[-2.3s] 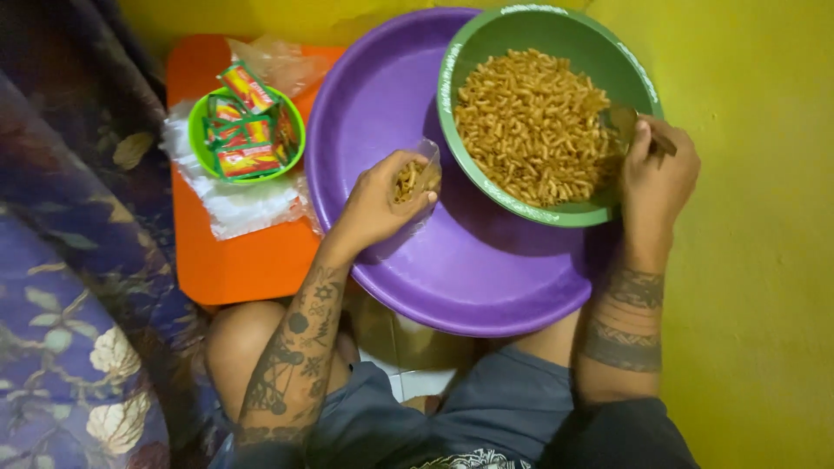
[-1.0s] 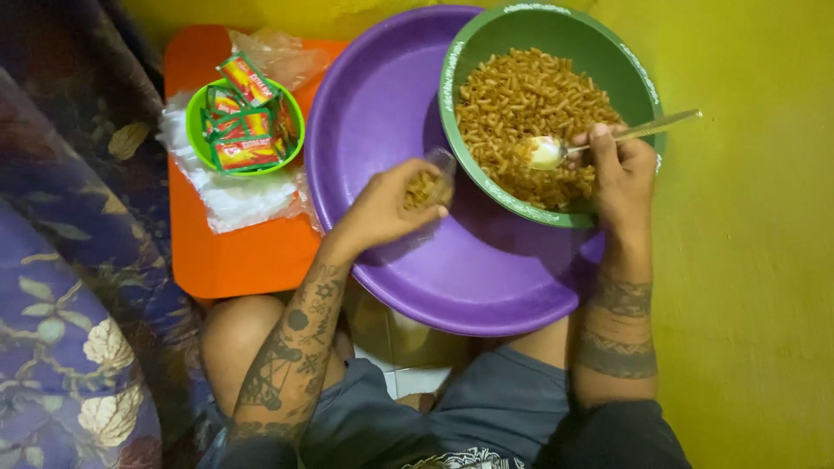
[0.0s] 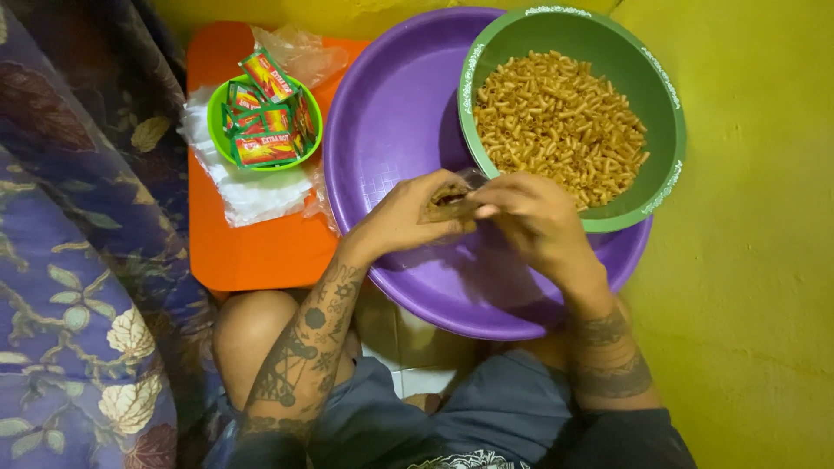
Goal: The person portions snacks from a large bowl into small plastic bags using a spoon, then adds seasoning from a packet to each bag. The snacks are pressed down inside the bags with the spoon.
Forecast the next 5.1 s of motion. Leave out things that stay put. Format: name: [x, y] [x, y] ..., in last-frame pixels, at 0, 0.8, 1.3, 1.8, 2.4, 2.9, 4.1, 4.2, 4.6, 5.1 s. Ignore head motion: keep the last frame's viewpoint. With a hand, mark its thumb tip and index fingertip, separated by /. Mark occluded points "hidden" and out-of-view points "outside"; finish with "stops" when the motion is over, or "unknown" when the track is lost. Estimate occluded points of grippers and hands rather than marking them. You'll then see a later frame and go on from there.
metal spoon: [480, 206] [541, 171] stops
small clear plastic bag: [450, 201] [431, 182] [435, 201] [427, 213] [429, 205] [427, 207] [432, 205] [430, 205] [429, 207] [440, 213]
red and green seasoning packet: [266, 149] [266, 149] [266, 149] [266, 149] [266, 149] [265, 104] [433, 194] [434, 196] [429, 188] [439, 197]
left hand: [466, 232]/[463, 187] [416, 153]/[448, 150] [427, 183]/[464, 139] [341, 133]/[319, 118] [255, 154]/[226, 140] [263, 115]/[251, 118] [425, 184]/[436, 171] [430, 188]/[441, 173] [418, 177]/[431, 164] [445, 201]/[452, 182]
right hand: [487, 203]/[475, 195] [504, 202]/[539, 147] [438, 219]/[447, 189] [448, 214]/[449, 204] [448, 212]/[445, 175] [452, 212]/[451, 192] [441, 218]/[448, 192] [441, 218]/[449, 194] [448, 211]/[453, 205] [456, 201]/[460, 200]

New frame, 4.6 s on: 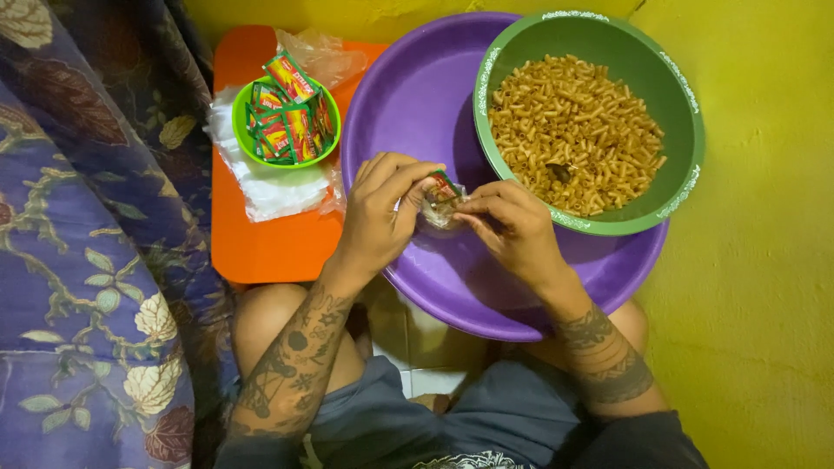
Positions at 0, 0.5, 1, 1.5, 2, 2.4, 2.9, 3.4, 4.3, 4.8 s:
small clear plastic bag: [440, 208] [451, 215] [451, 220] [446, 215] [449, 213] [451, 213] [453, 214] [453, 212] [450, 216] [460, 216]
red and green seasoning packet: [440, 190] [451, 198] [450, 203] [454, 207] [458, 222] hidden hidden hidden hidden hidden
left hand: [429, 178]/[443, 165] [456, 203]/[463, 184] [458, 209]/[459, 187] [466, 258]/[450, 152] [449, 249]/[446, 160] [449, 245]/[448, 168] [448, 241]/[451, 169] [450, 243]/[451, 170] [446, 250]/[455, 168] [446, 250]/[458, 171]
right hand: [460, 213]/[465, 207] [469, 204]/[473, 203] [458, 210]/[466, 193] [454, 219]/[462, 198] [454, 233]/[467, 221] [455, 231]/[472, 230] [447, 235]/[468, 227] [450, 236]/[470, 230] [457, 221]/[458, 208] [505, 190]/[509, 170]

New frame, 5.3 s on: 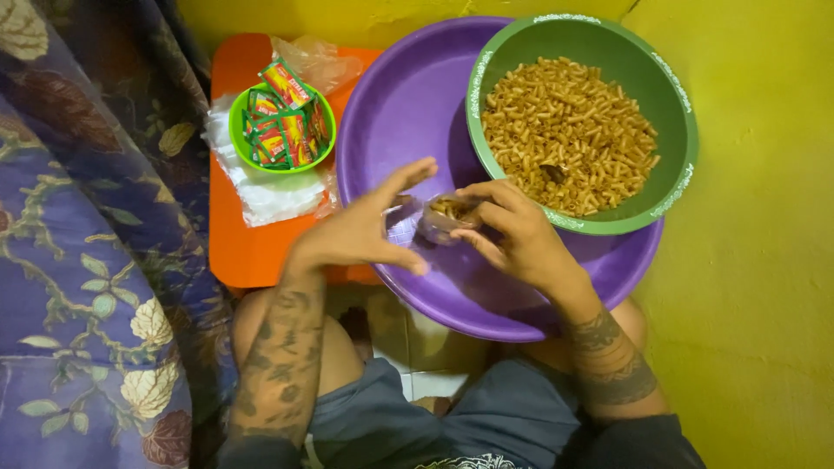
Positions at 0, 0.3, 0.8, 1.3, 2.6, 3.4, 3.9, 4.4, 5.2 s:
metal spoon: [553, 175] [553, 175] [553, 175] [553, 175] [626, 110] [633, 125] [614, 129] [575, 142] [479, 198]
small clear plastic bag: [444, 218] [443, 217] [453, 212] [435, 169] [412, 143] [424, 154] [447, 183] [450, 187] [443, 192]
left hand: [421, 281]/[430, 162] [299, 316]/[400, 166] [470, 259]/[467, 185] [455, 213]/[438, 152] [430, 177]/[409, 130] [439, 185]/[413, 145] [455, 218]/[439, 169] [459, 225]/[443, 176] [455, 229]/[446, 182]
right hand: [457, 232]/[472, 229] [456, 234]/[469, 229] [461, 229]/[468, 224] [551, 162]/[596, 123] [648, 91]/[641, 94] [658, 104]/[656, 104] [651, 108]/[640, 106] [612, 119]/[614, 104] [475, 204]/[461, 201]

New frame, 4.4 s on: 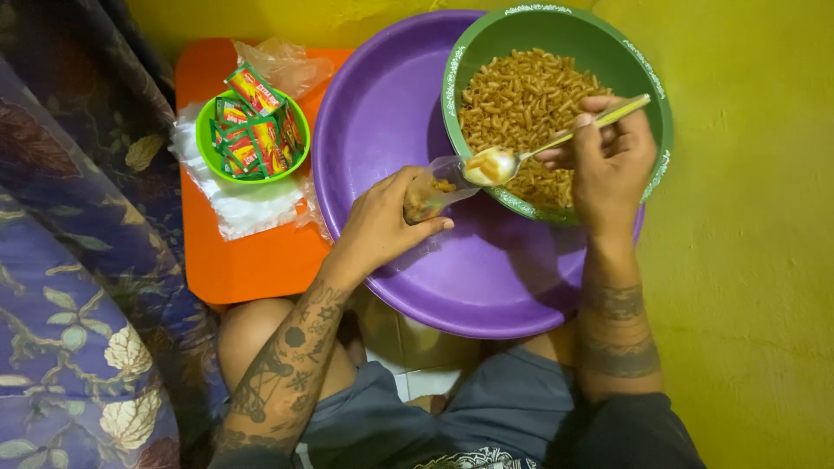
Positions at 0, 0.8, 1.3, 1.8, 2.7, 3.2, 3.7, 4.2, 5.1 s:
metal spoon: [558, 141] [465, 200] [474, 195] [483, 189] [642, 120] [589, 135] [585, 139] [565, 156] [469, 213]
small clear plastic bag: [435, 189] [429, 194] [431, 194] [433, 192] [431, 191] [421, 179] [400, 168] [431, 195] [433, 201]
left hand: [447, 227]/[428, 178] [442, 231]/[431, 184] [443, 229]/[430, 184] [442, 230]/[430, 184] [442, 229]/[427, 183] [433, 214]/[418, 169] [420, 204]/[393, 159] [436, 237]/[417, 172] [442, 240]/[430, 184]
right hand: [593, 116]/[594, 102] [461, 206]/[447, 203] [472, 201]/[464, 199] [480, 193]/[469, 189] [662, 118]/[661, 114] [601, 130]/[584, 132] [603, 126]/[584, 133] [591, 136]/[570, 144] [463, 214]/[454, 211]

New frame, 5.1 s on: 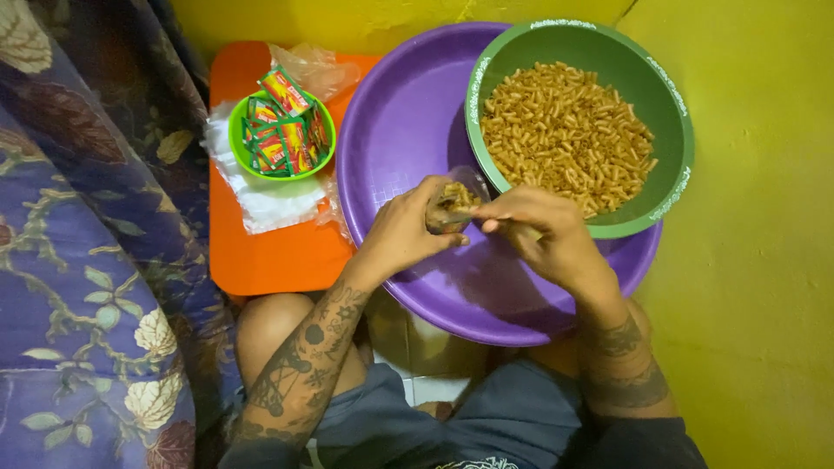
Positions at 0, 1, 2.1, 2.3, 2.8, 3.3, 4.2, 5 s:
metal spoon: [493, 215] [495, 205] [488, 204] [514, 194] [503, 203] [485, 210] [497, 198] [646, 151]
small clear plastic bag: [455, 202] [454, 202] [448, 200] [452, 200] [450, 202] [451, 206] [451, 198] [416, 183]
left hand: [461, 242]/[452, 186] [469, 242]/[458, 191] [464, 238]/[453, 189] [461, 237]/[455, 188] [460, 237]/[456, 188] [464, 241]/[460, 193] [464, 233]/[454, 185] [434, 213]/[412, 169]
right hand: [486, 216]/[478, 213] [496, 205]/[489, 207] [479, 207]/[472, 211] [514, 195]/[499, 194] [488, 200]/[473, 198] [469, 207]/[459, 212] [502, 194]/[485, 191] [642, 147]/[661, 166]

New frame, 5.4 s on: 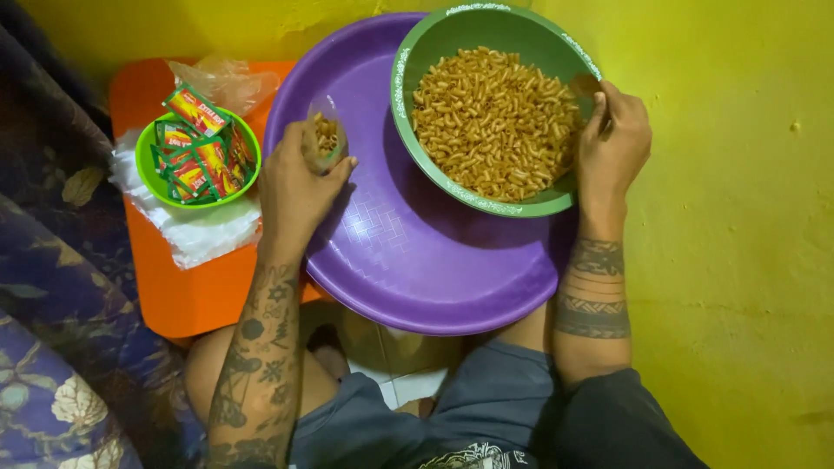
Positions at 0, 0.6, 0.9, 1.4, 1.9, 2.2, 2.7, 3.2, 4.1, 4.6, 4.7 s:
metal spoon: [599, 107] [496, 146] [538, 121] [537, 127] [474, 154] [437, 185] [430, 198] [458, 186] [466, 178] [457, 183] [438, 189]
small clear plastic bag: [325, 137] [330, 143] [361, 173] [396, 199] [396, 205] [396, 200] [393, 202] stops
left hand: [352, 164]/[315, 133] [361, 169]/[325, 136] [387, 203]/[356, 162] [422, 239]/[394, 194] [423, 242]/[395, 191] [422, 240]/[393, 191] [414, 236]/[394, 191] stops
right hand: [601, 98]/[603, 85] [491, 158]/[483, 148] [526, 119]/[532, 151] [536, 116]/[522, 128] [459, 149]/[450, 152] [434, 186]/[428, 183] [416, 197]/[413, 209] [442, 189]/[432, 198] [458, 171]/[442, 180] [437, 181]/[424, 189] [417, 196]/[407, 204]

